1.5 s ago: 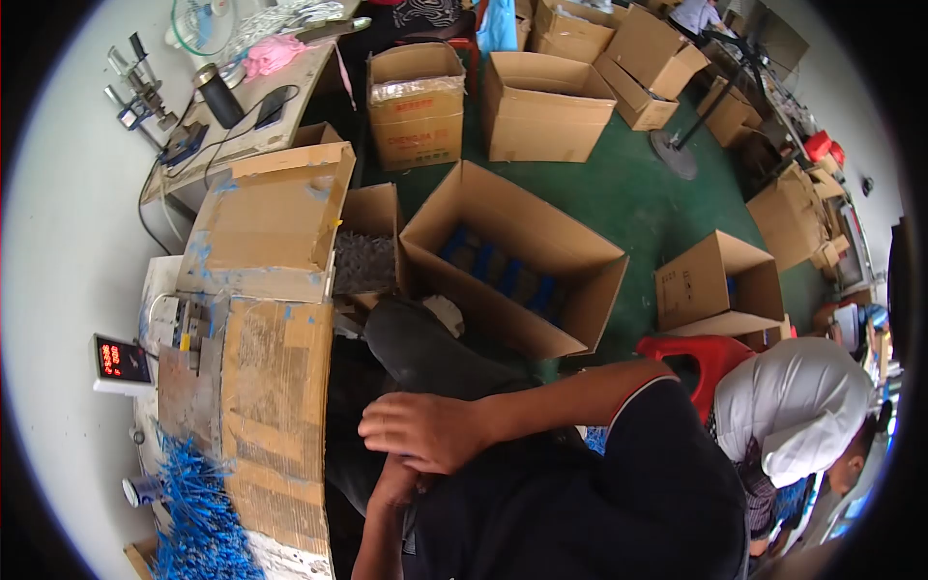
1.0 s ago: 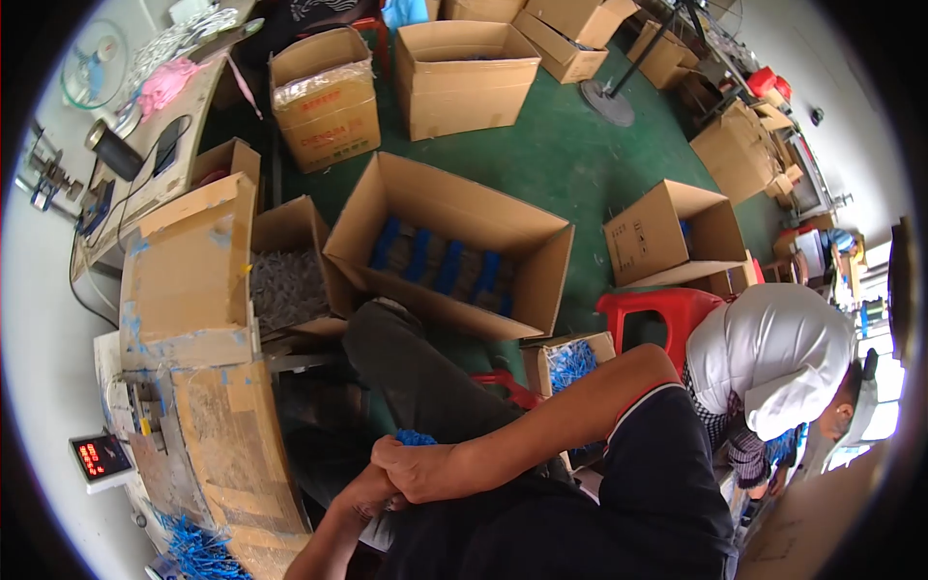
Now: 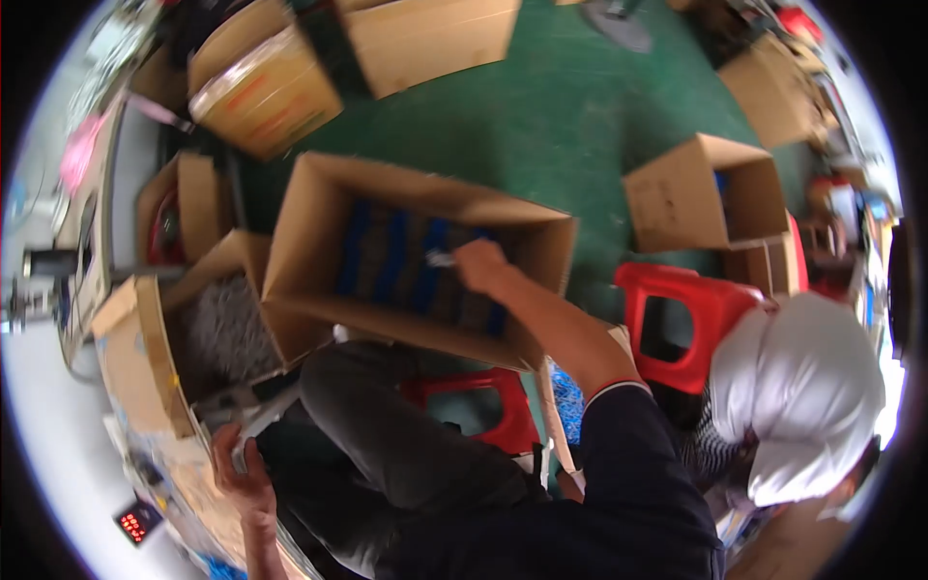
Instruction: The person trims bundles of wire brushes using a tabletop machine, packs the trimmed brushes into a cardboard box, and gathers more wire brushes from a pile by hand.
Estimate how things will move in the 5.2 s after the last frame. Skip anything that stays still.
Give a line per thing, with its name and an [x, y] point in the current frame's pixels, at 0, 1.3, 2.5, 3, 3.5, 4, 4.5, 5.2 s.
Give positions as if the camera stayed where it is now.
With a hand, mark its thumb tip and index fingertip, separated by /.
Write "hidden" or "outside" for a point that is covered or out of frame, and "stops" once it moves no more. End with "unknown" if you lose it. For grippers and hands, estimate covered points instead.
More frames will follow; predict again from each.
bundle of trimmed blue wire brushes: [442, 258] [487, 250] hidden hidden hidden hidden hidden hidden
left hand: [254, 444]/[240, 431] [270, 472]/[251, 469] [319, 487]/[310, 481] [343, 443]/[344, 442] [341, 438]/[340, 442] [335, 412]/[333, 414] [339, 417]/[337, 419] [346, 418]/[343, 421]
right hand: [466, 273]/[464, 270] [492, 283]/[494, 256] [356, 290]/[345, 280] [330, 417]/[313, 400] [386, 421]/[371, 402] [388, 420]/[392, 402] stops

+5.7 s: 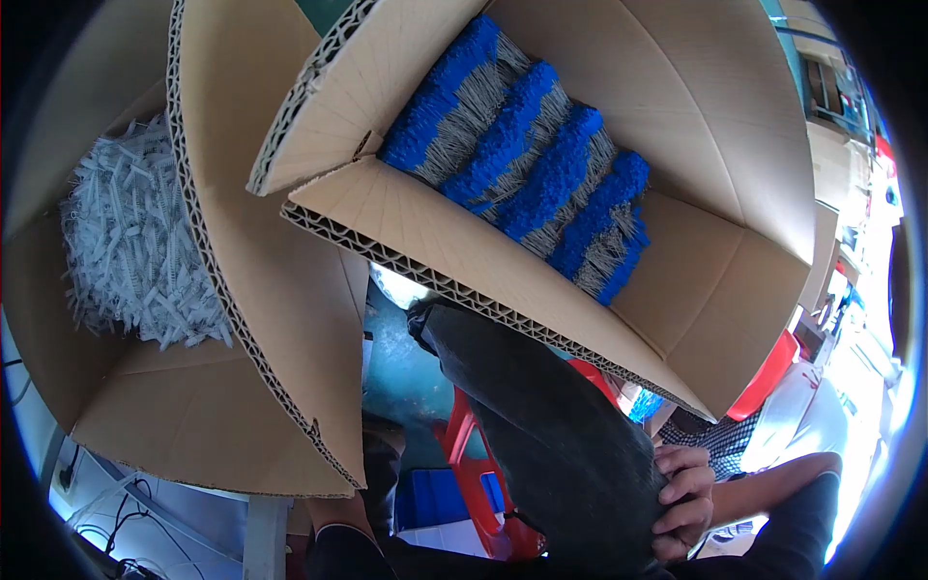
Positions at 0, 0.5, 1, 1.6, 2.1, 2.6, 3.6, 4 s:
single blue wire brush: hidden hidden hidden outside outside [674, 251] hidden hidden
left hand: [320, 377]/[315, 380] [311, 395]/[307, 399] [389, 442]/[386, 433] outside outside outside [508, 502]/[500, 491] [488, 489]/[482, 469]
right hand: [646, 553]/[660, 527] [649, 550]/[661, 525] [676, 516]/[684, 506] outside outside [684, 282]/[677, 275] [661, 489]/[661, 471] outside/[494, 568]

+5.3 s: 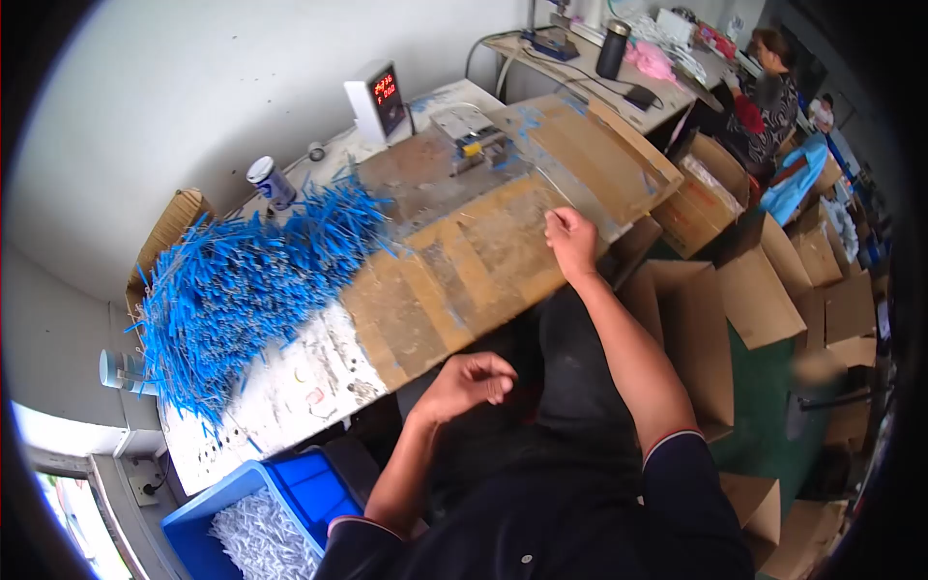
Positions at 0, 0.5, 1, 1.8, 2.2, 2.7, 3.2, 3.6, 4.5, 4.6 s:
large bunch of blue wire brushes: hidden hidden hidden hidden hidden hidden [342, 205] [332, 206] [356, 221] [361, 227]
left hand: [505, 387]/[506, 382] outside outside [363, 171]/[327, 184] [372, 200]/[333, 181] [374, 216]/[349, 177] [369, 252]/[350, 228] [325, 202]/[308, 196] [323, 207]/[322, 199] [330, 207]/[329, 201]
right hand: [549, 216]/[552, 220] [540, 218]/[545, 220] [539, 222]/[544, 223] [543, 233]/[547, 231] [543, 234]/[547, 231] [521, 233]/[521, 223] [381, 204]/[335, 193] [355, 213]/[335, 215] [385, 202]/[353, 203] [385, 214]/[354, 221]

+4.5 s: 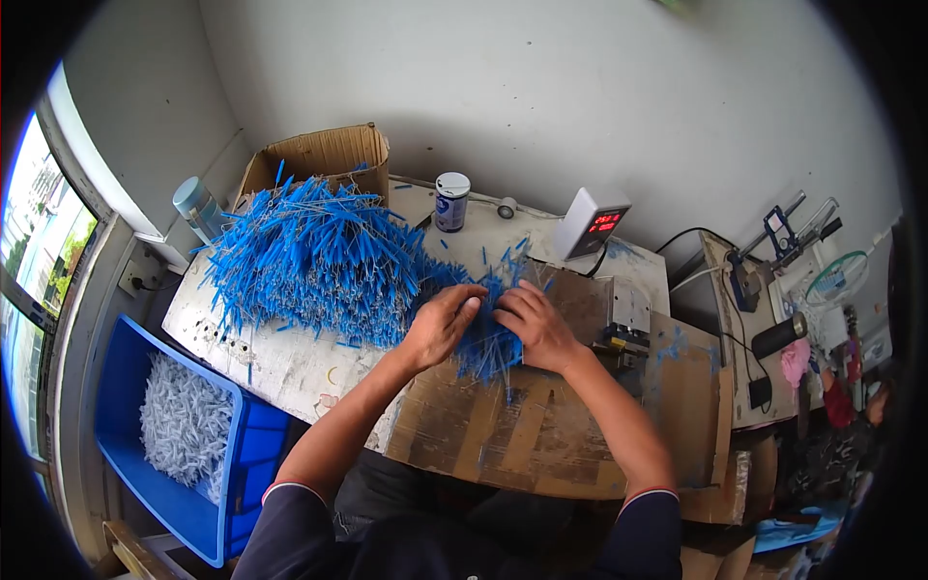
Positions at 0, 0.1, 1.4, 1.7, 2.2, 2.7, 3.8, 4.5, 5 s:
large bunch of blue wire brushes: [487, 331] [486, 336] [543, 261] [555, 260] [584, 320] [539, 370] [497, 324] [508, 338] [510, 333]
small bunch of blue wire brushes: hidden hidden hidden hidden hidden hidden hidden [555, 339] [606, 329]
left hand: [476, 304]/[480, 290] [481, 306]/[484, 293] [495, 370]/[500, 355] [534, 383]/[533, 356] [477, 355]/[487, 323] [505, 387]/[500, 334] [506, 365]/[502, 313] [503, 376]/[502, 323] [504, 369]/[498, 315]
right hand: [521, 334]/[499, 315] [512, 341]/[486, 325] [561, 271]/[560, 246] [568, 272]/[571, 239] [597, 341]/[598, 312] [554, 382]/[551, 362] [577, 353]/[584, 337] [584, 340]/[584, 329] [603, 353]/[597, 356]

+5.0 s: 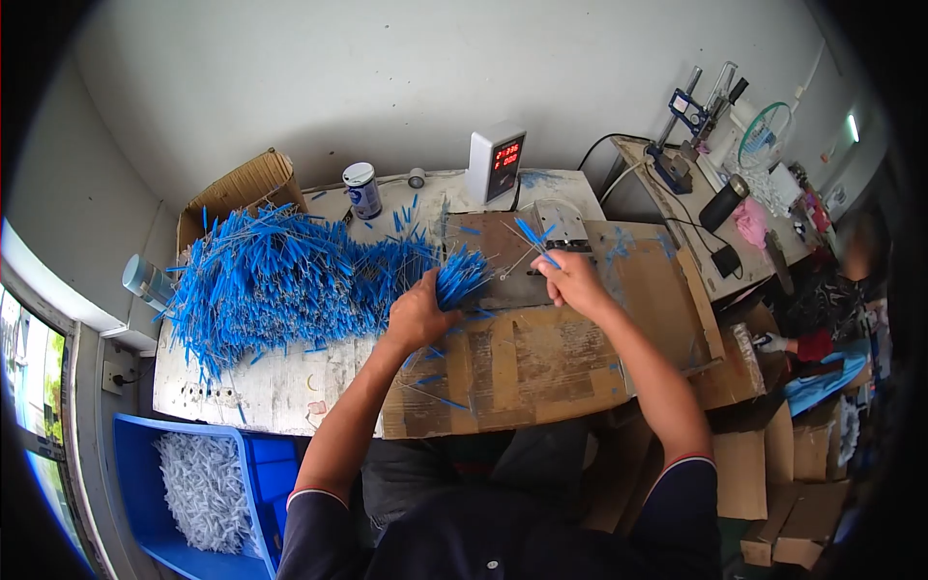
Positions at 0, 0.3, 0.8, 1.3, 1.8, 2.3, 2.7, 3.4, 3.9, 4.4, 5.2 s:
large bunch of blue wire brushes: [454, 284] [460, 290] [452, 306] stops
small bunch of blue wire brushes: [535, 244] [513, 262] [517, 275] [523, 289] [527, 298] [520, 296] [529, 328] [511, 359] [447, 327] [465, 329] [453, 351]
left hand: [458, 315]/[434, 269] [466, 316]/[444, 268] [476, 287]/[477, 276] [483, 279]/[494, 261] [479, 283]/[491, 267] [493, 320]/[489, 323] [515, 360]/[511, 349] [413, 389]/[404, 373] [376, 383]/[374, 380] [319, 390]/[322, 393] [408, 381]/[410, 391]
right hand: [541, 266]/[539, 272] [513, 287]/[503, 292] [518, 297]/[509, 306] [522, 316]/[509, 328] [524, 318]/[512, 332] [517, 318]/[496, 317] [520, 342]/[502, 346] [494, 356]/[489, 349] [446, 327]/[442, 319] [449, 330]/[444, 322] [464, 360]/[445, 326]

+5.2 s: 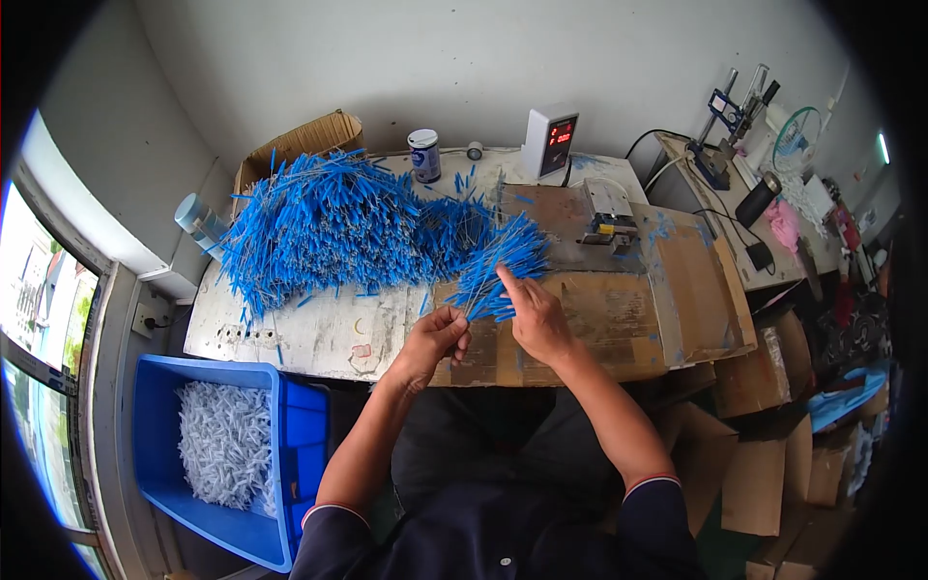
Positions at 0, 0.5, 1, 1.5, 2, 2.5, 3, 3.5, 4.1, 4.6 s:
small bunch of blue wire brushes: [510, 290] [539, 300] [576, 300] [533, 277] [529, 294] [471, 264] [522, 271] [561, 304] [491, 333] [603, 298]
left hand: [463, 317]/[463, 329] [506, 328]/[506, 337] [460, 328]/[447, 312] [412, 331]/[415, 323] [406, 330]/[404, 330] [435, 307]/[436, 313] [457, 305]/[461, 303] [429, 307]/[421, 295] [475, 328]/[474, 318] [503, 307]/[493, 283]
right hand: [519, 302]/[505, 263] [521, 298]/[515, 299] [558, 300]/[552, 295] [523, 289]/[517, 284] [508, 306]/[505, 299] [465, 276]/[462, 272] [500, 272]/[492, 275] [540, 300]/[533, 294] [509, 327]/[502, 309] [586, 301]/[579, 297]

